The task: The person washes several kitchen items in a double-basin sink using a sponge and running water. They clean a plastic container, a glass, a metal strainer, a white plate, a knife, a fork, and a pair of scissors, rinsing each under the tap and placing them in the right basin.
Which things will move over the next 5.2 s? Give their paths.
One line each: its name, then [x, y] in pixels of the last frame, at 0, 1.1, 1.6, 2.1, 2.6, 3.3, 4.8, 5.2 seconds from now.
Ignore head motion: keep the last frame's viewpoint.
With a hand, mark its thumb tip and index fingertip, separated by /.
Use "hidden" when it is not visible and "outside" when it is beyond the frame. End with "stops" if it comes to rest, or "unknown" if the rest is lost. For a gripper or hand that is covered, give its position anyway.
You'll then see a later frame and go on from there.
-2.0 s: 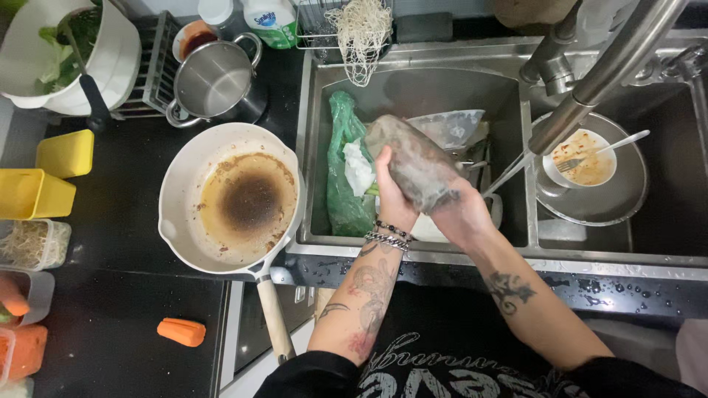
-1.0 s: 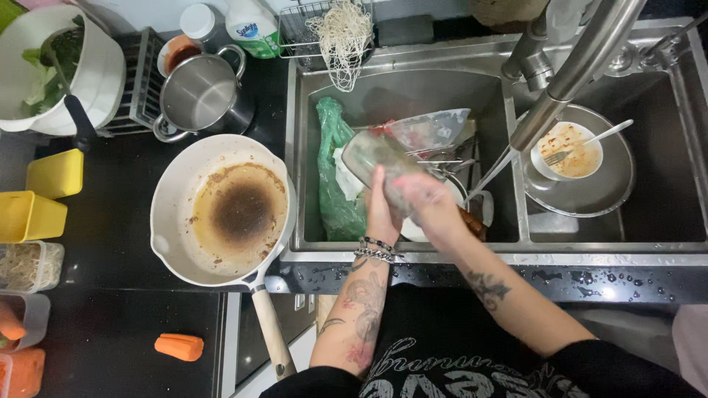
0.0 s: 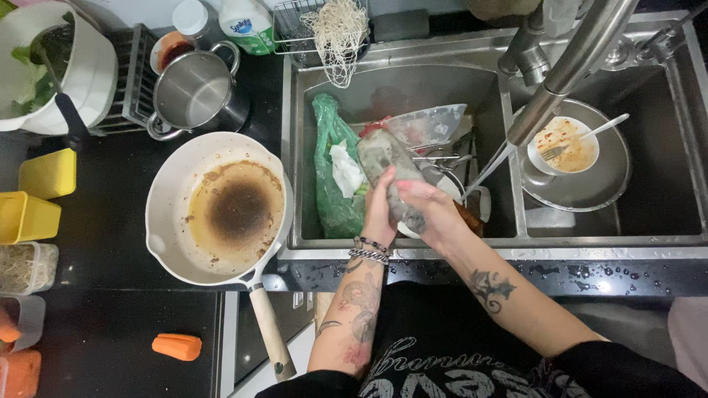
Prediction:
clear glass mug: [388, 166] [383, 154] [409, 155] [405, 152] [400, 152] [397, 148] [513, 224] [562, 211]
grey dish sponge: [410, 214] [417, 210] [422, 174] [424, 149] [429, 171] [410, 189] hidden hidden
left hand: [385, 169]/[397, 168] [376, 185]/[361, 169] [397, 189]/[387, 173] [405, 190]/[388, 172] [397, 171]/[400, 160] [384, 163]/[379, 150] [517, 200]/[538, 193] [553, 188]/[569, 175]
right hand: [405, 191]/[401, 177] [422, 199]/[412, 176] [403, 189]/[398, 174] [413, 169]/[413, 141] [428, 154]/[422, 136] [429, 176]/[410, 161] [550, 189]/[534, 183] [590, 204]/[596, 175]

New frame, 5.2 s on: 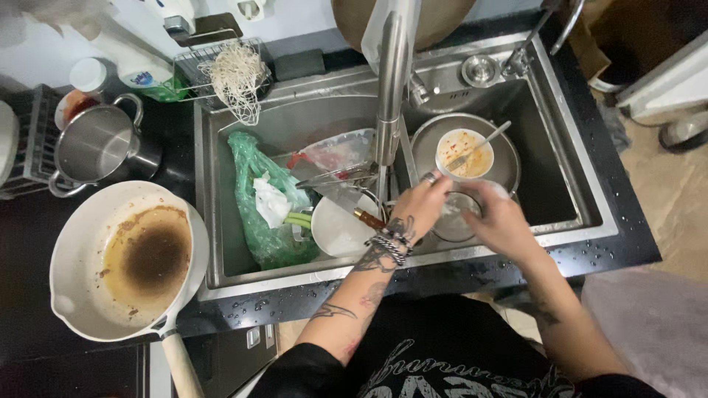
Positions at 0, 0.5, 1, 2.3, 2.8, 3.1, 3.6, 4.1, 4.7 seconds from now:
clear glass mug: [456, 216] [472, 214] [451, 221] [448, 224] [448, 224] [448, 224] [448, 224] [448, 224] hidden
grey dish sponge: hidden [509, 204] [476, 194] [449, 217] [412, 216] [438, 197] [508, 215] [501, 208] [551, 219]
sauce-stained white bowl: [465, 155] [465, 155] [465, 155] [403, 184] [350, 208] [351, 214] [340, 230] [335, 217] [335, 217]
metal fork: [479, 146] [479, 146] [479, 146] [392, 160] [325, 194] [331, 192] [317, 220] [318, 212] [318, 212]
round metal strainer: [466, 164] [466, 164] [466, 164] [466, 164] [466, 164] [466, 164] [466, 164] [466, 164] [488, 164]
left hand: [439, 196]/[449, 183] [475, 190]/[482, 185] [441, 208]/[446, 194] [384, 201]/[383, 187] [332, 227]/[332, 211] [332, 224]/[332, 216] [322, 230]/[307, 227] [356, 225]/[349, 223] [430, 178]/[425, 174]
right hand: [464, 208]/[464, 181] [509, 175]/[507, 186] [474, 171]/[465, 177] [433, 199]/[429, 207] [394, 192]/[390, 197] [431, 175]/[427, 179] [508, 188]/[507, 200] [500, 190]/[499, 198] [545, 196]/[541, 205]

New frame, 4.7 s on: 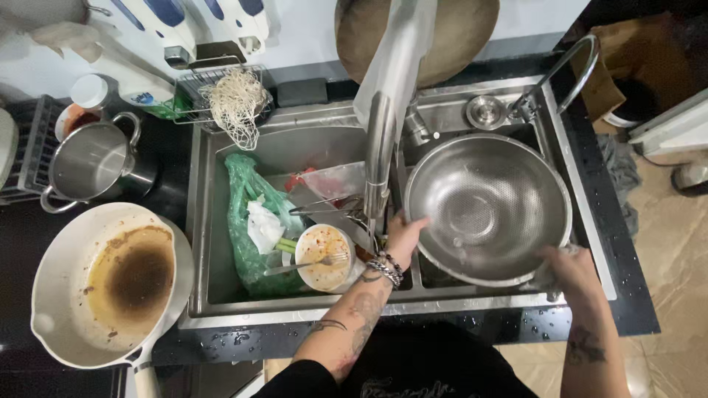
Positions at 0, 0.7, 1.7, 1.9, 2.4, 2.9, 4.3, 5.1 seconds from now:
grey dish sponge: [548, 274] [495, 218] [480, 170] [475, 176] [417, 214] [426, 231] [498, 161] [464, 243]
round metal strainer: [487, 210] [481, 224] [485, 226] [485, 227] [484, 229] [484, 230] [487, 227] [486, 206]
left hand: [425, 219]/[421, 212] [419, 216]/[411, 205] [415, 234]/[411, 219] [414, 235]/[409, 222] [412, 240]/[405, 220] [413, 239]/[406, 218] [425, 248]/[413, 230] [446, 207]/[430, 200]
right hand: [543, 249]/[538, 257] [480, 212]/[502, 222] [498, 185]/[471, 175] [492, 188]/[471, 174] [422, 222]/[423, 208] [430, 240]/[424, 229] [520, 176]/[492, 162] [464, 256]/[465, 235]

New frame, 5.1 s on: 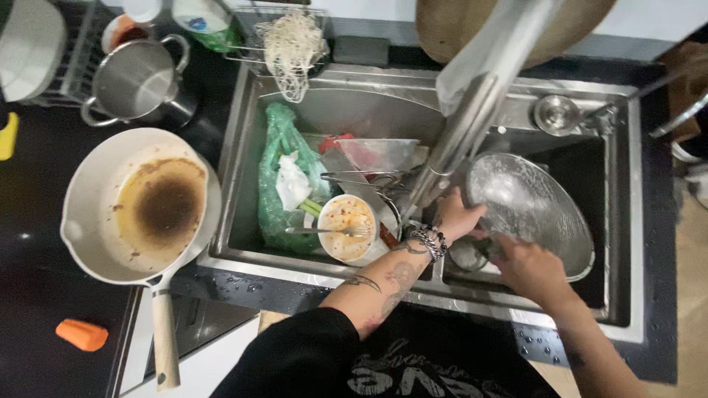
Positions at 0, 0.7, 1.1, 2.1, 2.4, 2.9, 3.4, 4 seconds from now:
grey dish sponge: [494, 248] [478, 229] [498, 248] [401, 265] [395, 267] [393, 267] [384, 264] [383, 256]
sauce-stained white bowl: [346, 228] [350, 225] [348, 226] [349, 230] [343, 228] [300, 212] [284, 213] [252, 216]
metal fork: [326, 231] [326, 231] [326, 231] [306, 210] [304, 206] hidden hidden [295, 193]
round metal strainer: [528, 214] [507, 208] stops
white plate: [377, 238] [377, 238] [377, 238] [377, 238] [377, 238] [377, 238] [356, 231] [356, 224]
wooden-handled knife: [382, 227] [382, 227] [382, 227] [382, 227] [382, 227] [351, 208] [305, 189] [305, 189]
left hand: [485, 206]/[468, 195] [353, 237]/[346, 221] [344, 237]/[342, 233] [328, 227]/[329, 214] [321, 221]/[323, 207] [280, 215]/[275, 204] [267, 218]/[253, 203] [341, 246]/[330, 230]
right hand: [492, 260]/[497, 240] [468, 238]/[475, 217] [495, 264]/[496, 242] [400, 249]/[402, 250] [395, 261]/[396, 255] [387, 256]/[403, 259] [379, 249]/[383, 254] [377, 238]/[385, 245]

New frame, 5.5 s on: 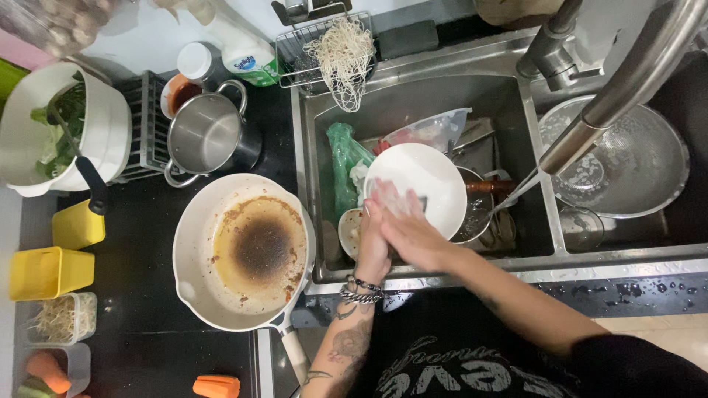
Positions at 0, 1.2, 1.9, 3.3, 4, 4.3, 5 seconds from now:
grey dish sponge: [405, 203] [426, 164] [455, 178] [439, 143] [414, 133] [412, 139] [407, 152]
white plate: [415, 191] [381, 137] [403, 159] [416, 172] [405, 185] [415, 181] [405, 192]
left hand: [370, 200]/[383, 186] [369, 173]/[368, 165] [381, 180]/[368, 167] [418, 188]/[426, 181] [407, 198]/[416, 197] [399, 179]/[401, 185] [391, 191]/[392, 182]
right hand: [378, 225]/[372, 191] [418, 137]/[417, 133] [435, 164]/[435, 166] [461, 135]/[436, 113] [414, 133]/[393, 129] [416, 190]/[402, 182] [418, 159]/[389, 160]

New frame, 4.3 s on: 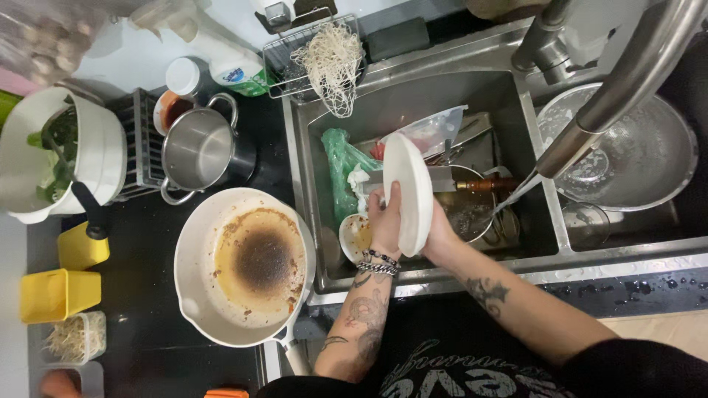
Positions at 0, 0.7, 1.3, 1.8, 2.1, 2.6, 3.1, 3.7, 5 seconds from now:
grey dish sponge: [406, 144] [401, 157] [396, 145] [398, 168] [399, 184] [401, 217] [437, 168] [415, 147] [642, 194]
white plate: [407, 193] [397, 207] [405, 210] [402, 207] [396, 206] [396, 190] [414, 205] [378, 222] [467, 220]
clear plastic container: [429, 130] [429, 130] [429, 130] [429, 130] [429, 130] [429, 130] [429, 130] [421, 133] [630, 189]
left hand: [396, 184]/[399, 189] [388, 197]/[389, 187] [394, 196]/[397, 185] [385, 193]/[390, 185] [387, 195]/[389, 185] [401, 207]/[410, 192] [403, 198]/[408, 188] [352, 233]/[374, 224] [444, 239]/[438, 221]
right hand: [414, 194]/[399, 186] [412, 164]/[384, 166] [410, 138]/[380, 147] [430, 212]/[406, 206] [410, 203]/[408, 173] [390, 237]/[394, 197] [443, 161]/[411, 159] [406, 159]/[421, 130] [630, 177]/[635, 171]

